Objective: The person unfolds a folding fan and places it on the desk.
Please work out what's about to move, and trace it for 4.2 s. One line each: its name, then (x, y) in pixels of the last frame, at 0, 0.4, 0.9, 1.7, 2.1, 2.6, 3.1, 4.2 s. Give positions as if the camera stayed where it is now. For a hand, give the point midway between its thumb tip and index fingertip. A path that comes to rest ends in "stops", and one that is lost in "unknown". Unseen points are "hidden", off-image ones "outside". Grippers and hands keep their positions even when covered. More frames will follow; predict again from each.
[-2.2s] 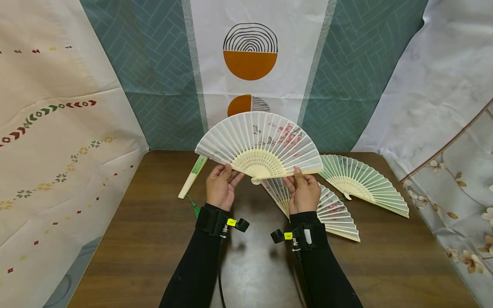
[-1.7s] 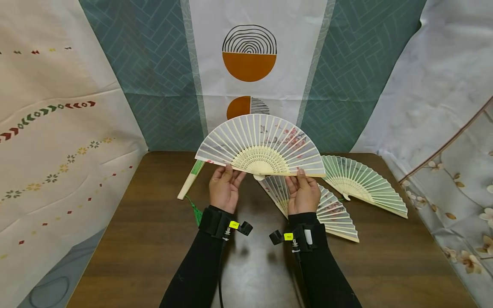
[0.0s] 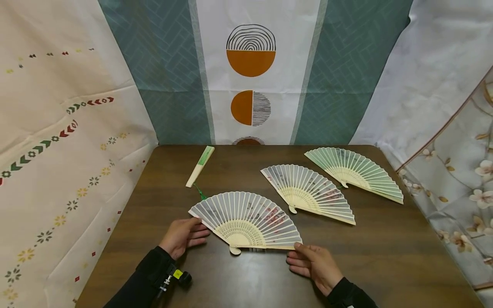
bright green folding fan with tassel: (200, 166) (200, 166) (200, 166) (201, 165) (202, 165) (201, 166) (202, 165) (263, 174)
left hand: (201, 221) (199, 223) (195, 219) (192, 173) (191, 174) (192, 176) (197, 174) (257, 175)
right hand: (290, 247) (293, 247) (309, 247) (263, 186) (258, 185) (256, 186) (256, 184) (261, 169)

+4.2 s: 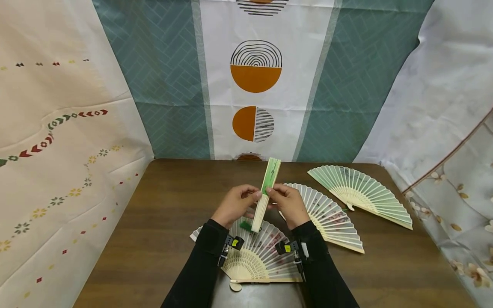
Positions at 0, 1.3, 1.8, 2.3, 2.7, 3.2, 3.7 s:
bright green folding fan with tassel: (266, 193) (265, 186) (265, 178) (264, 169) (262, 161) (261, 154) (259, 153)
left hand: (260, 195) (254, 187) (246, 181) (237, 175) (231, 175) (228, 175) (225, 177)
right hand: (264, 189) (269, 189) (278, 185) (284, 181) (288, 178) (294, 180) (292, 179)

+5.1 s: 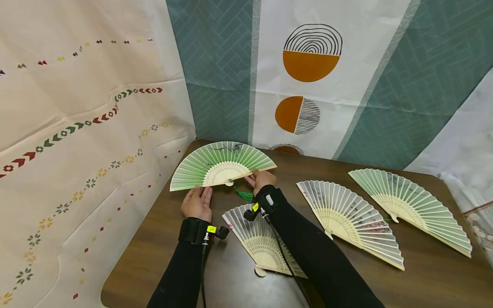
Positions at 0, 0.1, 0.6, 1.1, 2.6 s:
bright green folding fan with tassel: (223, 163) (223, 165) (223, 169) (223, 171) (222, 175)
left hand: (195, 185) (196, 185) (193, 190) (193, 193) (193, 203)
right hand: (253, 168) (253, 169) (251, 170) (256, 169) (270, 170)

